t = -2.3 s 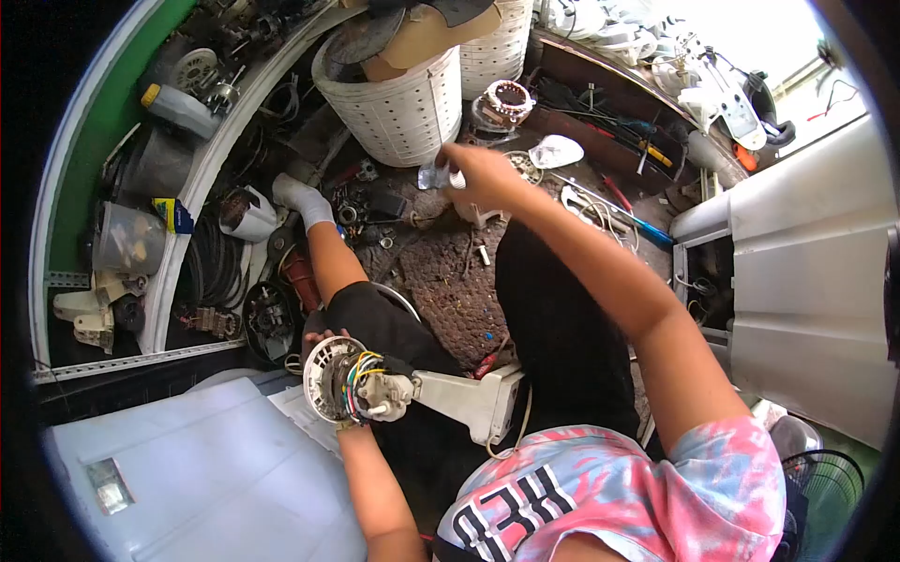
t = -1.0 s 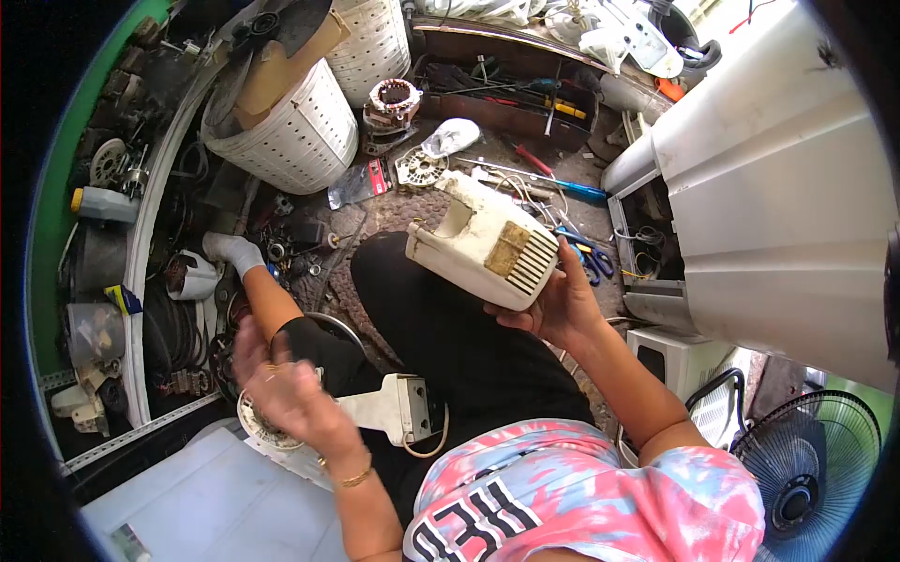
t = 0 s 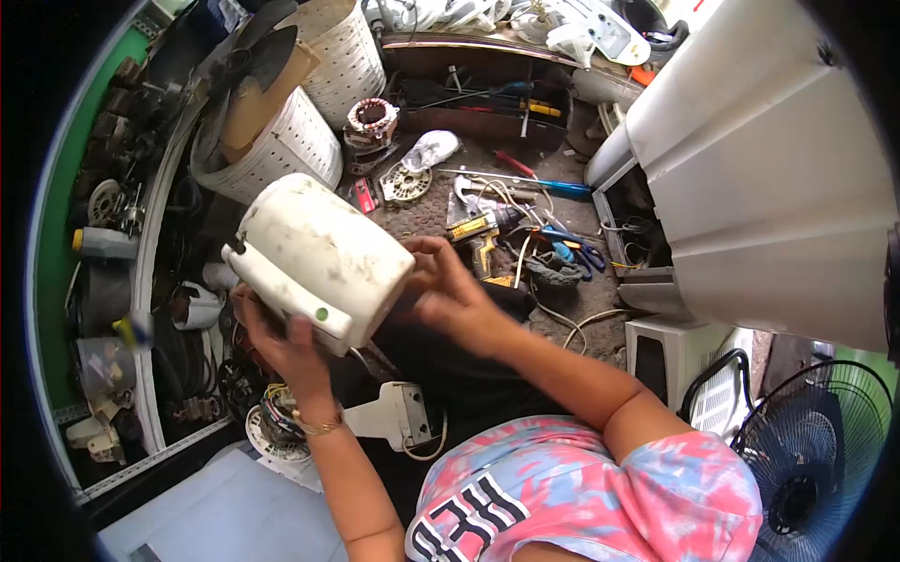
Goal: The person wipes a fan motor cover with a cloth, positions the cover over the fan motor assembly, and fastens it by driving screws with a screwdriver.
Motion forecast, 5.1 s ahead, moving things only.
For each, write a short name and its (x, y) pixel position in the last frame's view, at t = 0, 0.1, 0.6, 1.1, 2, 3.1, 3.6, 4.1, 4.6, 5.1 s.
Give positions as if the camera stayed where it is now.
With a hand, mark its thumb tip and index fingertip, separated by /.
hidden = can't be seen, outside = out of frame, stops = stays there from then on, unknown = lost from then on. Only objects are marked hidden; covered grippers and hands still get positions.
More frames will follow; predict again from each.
cream plastic motor cover: (321, 261) (313, 273) (341, 290) (365, 264) (331, 293) (337, 295) (365, 298) (368, 274) (376, 265) (375, 290)
dark grey-green cloth: (554, 274) (554, 274) (521, 276) (307, 193) (332, 347) (306, 233) (297, 262) (329, 193) (477, 293) (352, 213)
left hand: (301, 312)/(257, 273) (287, 304)/(260, 273) (378, 299)/(306, 283) (413, 294)/(345, 252) (360, 330)/(303, 291) (312, 318)/(295, 302) (347, 309)/(315, 279) (310, 304)/(295, 277) (341, 243)/(327, 221) (312, 275)/(314, 264)
right hand: (415, 307)/(404, 243) (474, 242)/(471, 235) (542, 272)/(546, 236) (346, 204)/(335, 170) (380, 346)/(356, 331) (342, 235)/(331, 219) (327, 248)/(334, 228) (333, 186)/(352, 190) (397, 335)/(373, 318) (362, 200)/(358, 191)

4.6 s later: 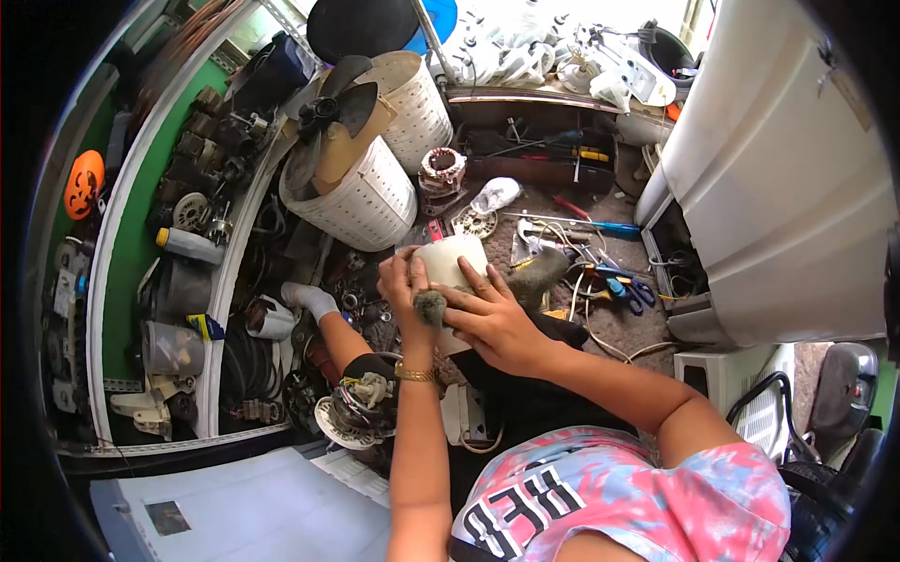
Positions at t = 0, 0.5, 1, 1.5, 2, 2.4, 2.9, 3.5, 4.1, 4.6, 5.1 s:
cream plastic motor cover: (450, 281) (448, 302) (424, 296) (432, 309) (440, 305) (438, 303) (427, 310) (466, 316) (466, 317) (439, 316) (431, 302)
dark grey-green cloth: (523, 281) (434, 236) (445, 314) (463, 292) (476, 271) (527, 268) (436, 299) (429, 255) (422, 267) (441, 282) (462, 299)
left hand: (423, 261)/(412, 244) (398, 285)/(399, 278) (405, 290)/(391, 293) (399, 299)/(384, 299) (407, 295)/(391, 295) (405, 290)/(391, 289) (395, 292)/(395, 299) (411, 283)/(413, 303) (415, 276)/(413, 294) (372, 316)/(388, 297) (381, 282)/(392, 280)
right hand: (464, 334)/(446, 317) (439, 230)/(436, 224) (453, 323)/(450, 300) (469, 297)/(470, 283) (479, 282)/(478, 268) (473, 302)/(466, 286) (460, 328)/(445, 304) (423, 244)/(427, 255) (410, 251)/(424, 264) (392, 242)/(407, 260) (460, 350)/(436, 324)

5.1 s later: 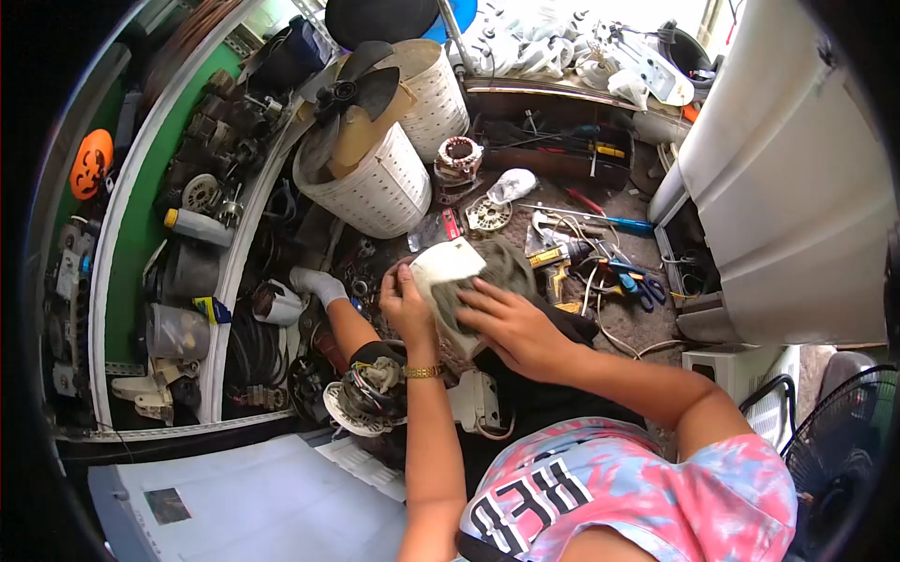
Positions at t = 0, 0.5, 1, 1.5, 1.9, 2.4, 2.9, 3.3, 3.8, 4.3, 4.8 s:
cream plastic motor cover: (450, 288) (467, 306) (463, 297) (456, 301) (474, 312) (446, 317) (447, 312) (441, 314) (443, 306) (418, 242) (370, 270)
dark grey-green cloth: (485, 285) (411, 252) (467, 252) (450, 205) (491, 273) (436, 240) (515, 269) (508, 286) (505, 285) (582, 293) (582, 293)
left hand: (399, 266)/(411, 265) (403, 270)/(412, 260) (425, 263)/(422, 257) (413, 271)/(410, 266) (449, 271)/(441, 266) (392, 294)/(400, 299) (393, 288)/(400, 302) (386, 297)/(398, 302) (384, 289)/(396, 292) (344, 242)/(357, 233) (289, 292)/(273, 278)
right hand: (481, 337)/(458, 310) (431, 268)/(423, 247) (484, 271)/(477, 250) (457, 208)/(453, 192) (501, 297)/(498, 281) (436, 231)/(438, 221) (443, 256)/(449, 236) (487, 318)/(494, 301) (496, 293)/(498, 269) (555, 257)/(524, 205) (429, 292)/(361, 216)

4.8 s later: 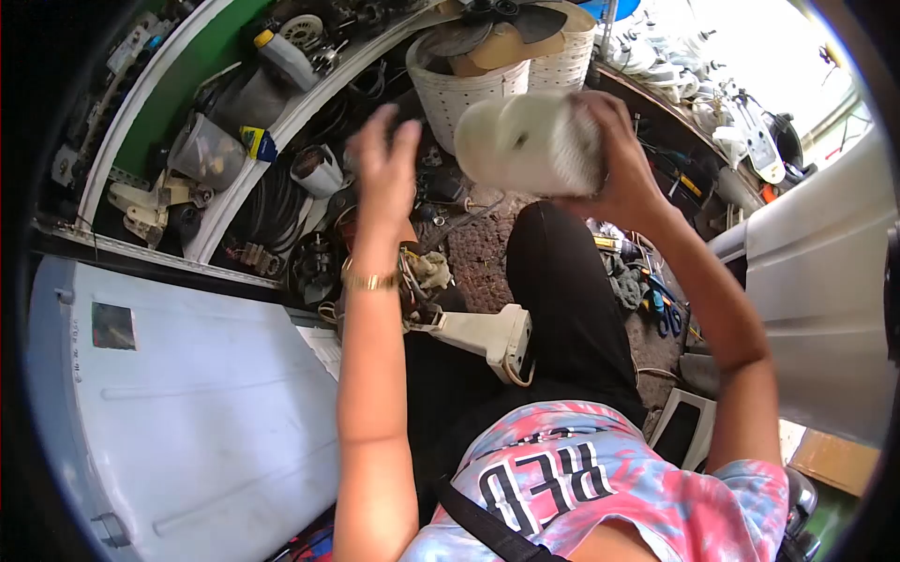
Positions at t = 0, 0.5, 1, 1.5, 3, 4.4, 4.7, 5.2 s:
cream plastic motor cover: (530, 145) (457, 234) (413, 266) (401, 276) (377, 335) (395, 286) stops
fan motor assembly with base: (447, 323) (446, 325) (463, 338) (473, 338) (456, 362) (471, 350) (473, 355) (469, 363)
left hand: (411, 129)/(389, 112) (358, 284)/(339, 267) (351, 298)/(355, 276) (346, 292)/(354, 274) (331, 321)/(358, 301) (352, 265)/(367, 263) stops
right hand: (562, 196)/(568, 92) (495, 256)/(493, 176) (455, 300)/(442, 211) (441, 309)/(425, 220) (491, 332)/(485, 331) (414, 255)/(400, 247) (416, 256)/(402, 251) (416, 260)/(404, 253)

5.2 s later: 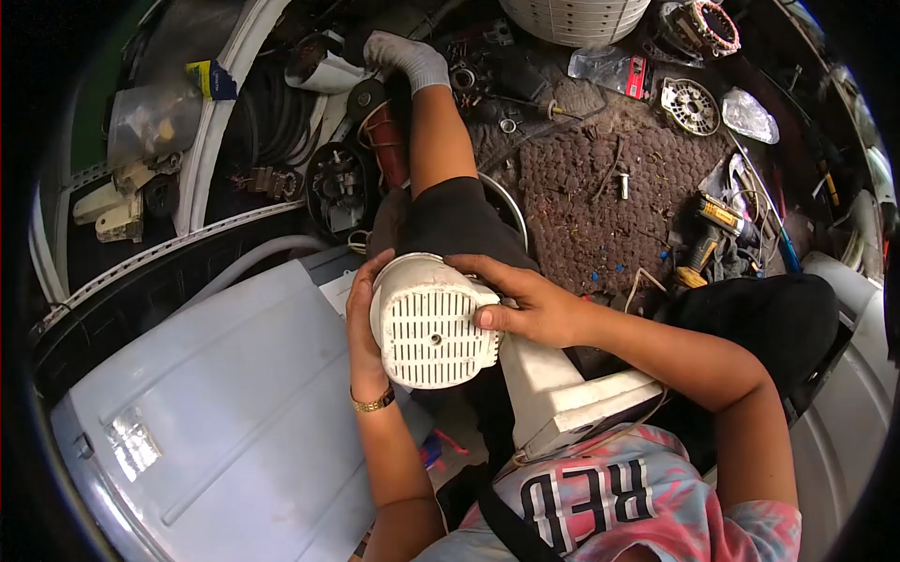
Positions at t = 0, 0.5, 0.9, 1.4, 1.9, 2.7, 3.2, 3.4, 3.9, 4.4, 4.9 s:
cream plastic motor cover: (435, 323) (444, 322) (450, 322) (450, 322) (451, 322) (421, 307) (439, 308) (465, 312) (486, 306) stops
fan motor assembly with base: (532, 372) (541, 370) (547, 369) (551, 366) (547, 359) (519, 328) (541, 345) (562, 355) (578, 350) stops
left hand: (361, 277)/(388, 255) (361, 287)/(384, 258) (388, 330)/(385, 264) (406, 362)/(378, 266) (418, 367)/(387, 265) (383, 350)/(355, 274) (404, 337)/(372, 255) (436, 341)/(396, 251) (476, 349)/(409, 236) (465, 347)/(402, 241) (477, 353)/(405, 235)
right hand: (472, 322)/(452, 261) (484, 313)/(460, 264) (486, 314)/(460, 266) (487, 316)/(460, 267) (499, 296)/(465, 262) (521, 115)/(523, 117) (555, 126)/(553, 117) (527, 182)/(510, 179) (526, 288)/(484, 249) (524, 294)/(482, 249) (522, 289)/(480, 243)

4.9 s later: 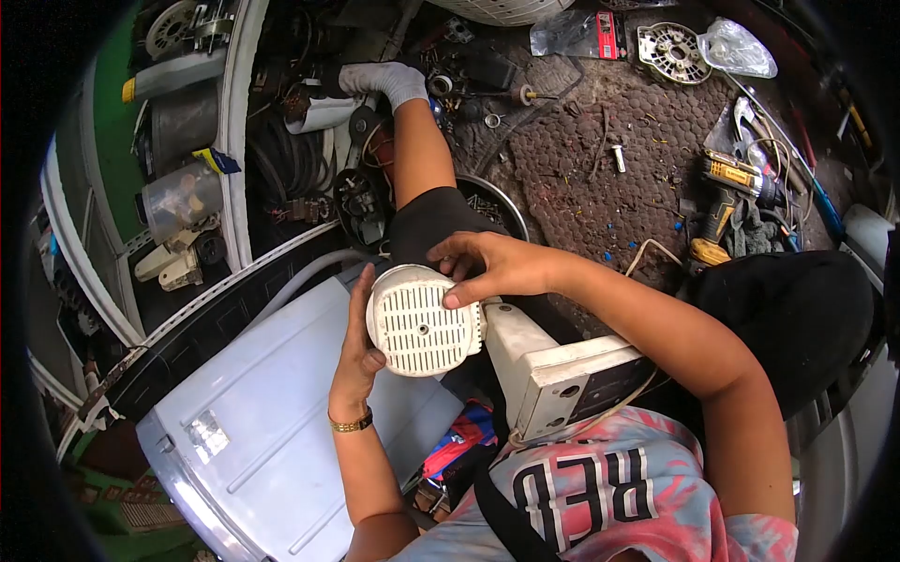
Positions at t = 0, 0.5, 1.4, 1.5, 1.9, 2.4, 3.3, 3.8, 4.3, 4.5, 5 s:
cream plastic motor cover: (425, 322) (427, 324) (422, 322) (422, 323) (421, 329) (414, 338) (412, 343) stops
fan motor assembly with base: (515, 348) (518, 346) (514, 346) (513, 348) (512, 358) (504, 369) (508, 392) (506, 395) (520, 401) (516, 420) (504, 405)
small screw: hidden hidden hidden hidden hidden (482, 252) (414, 361) (414, 360) hidden hidden hidden
left hand: (375, 368)/(368, 268) (384, 374)/(362, 269) (376, 361)/(362, 270) (378, 363)/(361, 271) (378, 371)/(362, 271) (379, 386)/(357, 279) (384, 388)/(357, 286) (390, 383)/(357, 288) (377, 391)/(359, 287) (380, 397)/(358, 290) (386, 381)/(356, 289)
right hand: (446, 306)/(435, 260) (450, 313)/(436, 258) (445, 307)/(439, 252) (445, 306)/(439, 252) (458, 222)/(433, 227) (490, 253)/(480, 241) (433, 366)/(422, 352) (428, 363)/(420, 338) (428, 367)/(425, 352) (429, 375)/(424, 360) (424, 364)/(427, 337)

